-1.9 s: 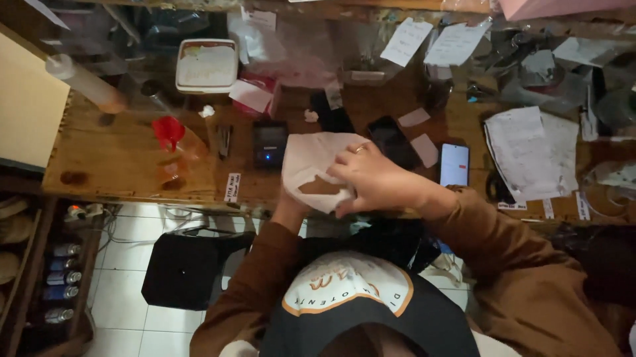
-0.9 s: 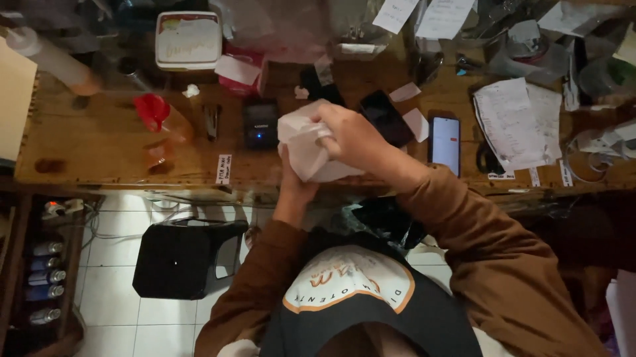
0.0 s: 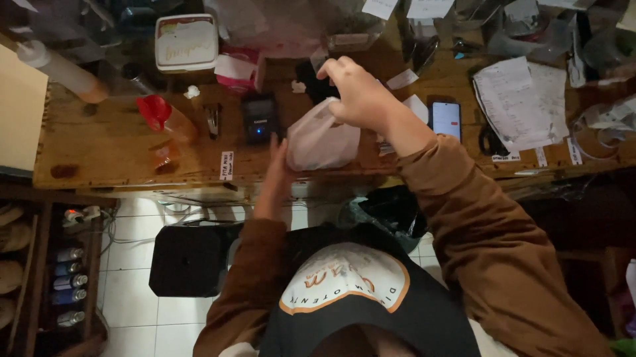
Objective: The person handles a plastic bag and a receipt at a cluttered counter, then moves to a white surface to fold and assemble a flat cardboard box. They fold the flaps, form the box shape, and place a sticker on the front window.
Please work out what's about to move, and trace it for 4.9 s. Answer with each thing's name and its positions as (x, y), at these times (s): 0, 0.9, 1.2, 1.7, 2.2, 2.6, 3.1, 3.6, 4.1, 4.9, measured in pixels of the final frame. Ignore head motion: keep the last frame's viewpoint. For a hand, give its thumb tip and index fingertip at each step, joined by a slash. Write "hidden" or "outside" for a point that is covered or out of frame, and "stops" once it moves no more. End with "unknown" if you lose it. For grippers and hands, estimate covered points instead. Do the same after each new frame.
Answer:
white plastic bag with a food box: (323, 139) (326, 121) (330, 115) stops
black plastic bag: (390, 210) (390, 210) (390, 210) (408, 216) (384, 218) (393, 224) (398, 223) (395, 221) (395, 214) (406, 199)
left hand: (286, 142)/(278, 134) (300, 112)/(297, 89) (312, 146)/(305, 135) (411, 232)/(385, 214) (386, 221)/(379, 219) (379, 217)/(372, 207) (394, 212)/(389, 216) (377, 220)/(377, 215) (378, 207)/(377, 204) (406, 236)/(405, 220)
right hand: (333, 101)/(320, 81) (353, 104)/(359, 78) (477, 186)/(480, 169) (414, 237)/(411, 227) (376, 224)/(378, 218) (401, 230)/(401, 230) (379, 224)/(381, 224) (369, 217)/(369, 215) (375, 222)/(375, 218) (451, 215)/(454, 213)

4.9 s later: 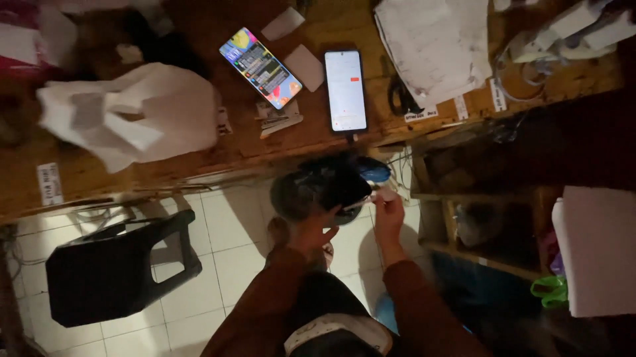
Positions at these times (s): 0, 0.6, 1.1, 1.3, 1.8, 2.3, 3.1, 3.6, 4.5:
white plastic bag with a food box: (139, 114) (144, 115) (137, 121) (86, 119) (80, 129) (172, 116) (155, 122) (132, 118) (158, 116)
small paper receipt: hidden hidden outside outside outside outside outside outside (51, 85)
white plastic spoon: (382, 195) (334, 94) hidden hidden hidden hidden hidden hidden hidden
black plastic bag: (333, 185) (259, 203) stops
left hand: (337, 226)/(336, 207) (106, 117)/(20, 62) (57, 106)/(32, 58) (45, 103)/(24, 60) (28, 128)/(5, 84) (143, 108)/(151, 86) (154, 109)/(157, 100) (147, 106)/(151, 115) (150, 93)/(155, 89)
right hand: (382, 195)/(385, 193) (319, 93)/(330, 75) (165, 107)/(164, 103) (30, 90)/(39, 70) (103, 118)/(44, 22) (174, 75)/(147, 38) (150, 98)/(164, 96) outside (224, 120)/(233, 91)

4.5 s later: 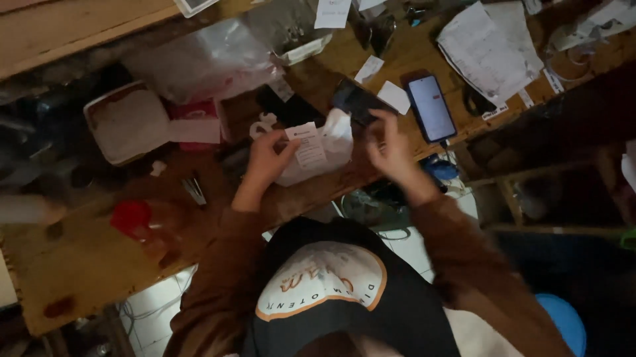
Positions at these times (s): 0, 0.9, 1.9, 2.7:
small paper receipt: (307, 145) (302, 163) hidden (312, 148)
left hand: (298, 140)/(295, 136) (294, 142)/(287, 138) (291, 144)/(288, 138) (285, 149)/(275, 133)
right hand: (360, 146)/(364, 123) (308, 146)/(302, 126) (312, 137)/(304, 127) (347, 128)/(345, 123)

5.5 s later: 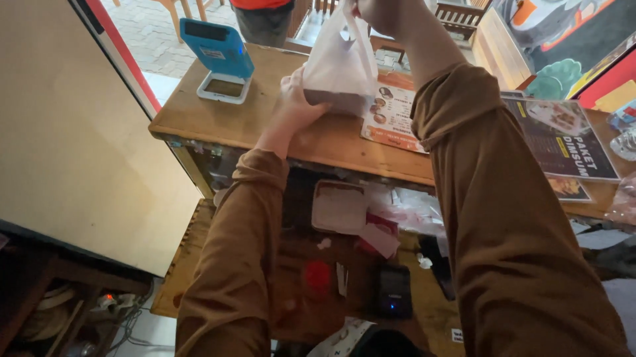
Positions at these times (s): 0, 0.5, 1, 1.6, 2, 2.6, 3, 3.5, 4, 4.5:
left hand: (331, 107)/(304, 65) (306, 113)/(289, 63) (396, 329)/(365, 317) outside outside outside outside outside outside outside

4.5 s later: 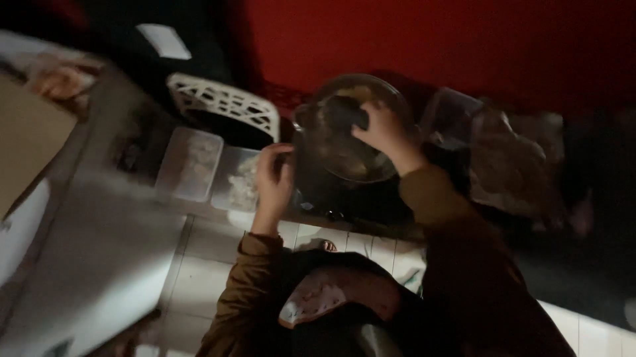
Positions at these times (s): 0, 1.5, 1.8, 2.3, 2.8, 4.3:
flat brown cardboard box with window: (28, 139) outside (0, 262) (18, 215) (4, 217) (19, 227)
left hand: (286, 160)/(293, 150) outside outside outside outside (0, 267)/outside
right hand: (357, 132)/(366, 111) outside outside outside outside outside

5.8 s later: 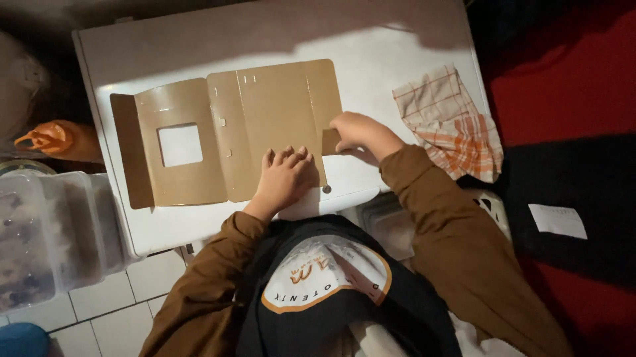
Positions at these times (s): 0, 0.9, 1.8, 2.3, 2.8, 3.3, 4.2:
flat brown cardboard box with window: (238, 136) (240, 136) (240, 141) (254, 151) (245, 157) (238, 155) (233, 154)
left hand: (311, 185)/(310, 159) (328, 158)/(310, 131) (300, 126)/(296, 75) (261, 87)/(261, 85) (273, 132)/(275, 109) (214, 142)/(193, 95) (269, 178)/(269, 155)
right hand: (339, 153)/(336, 138) (340, 158)/(337, 125) (335, 109)/(332, 106) (295, 100)/(276, 71) (298, 117)/(289, 105) (234, 115)/(221, 84) (290, 194)/(279, 161)

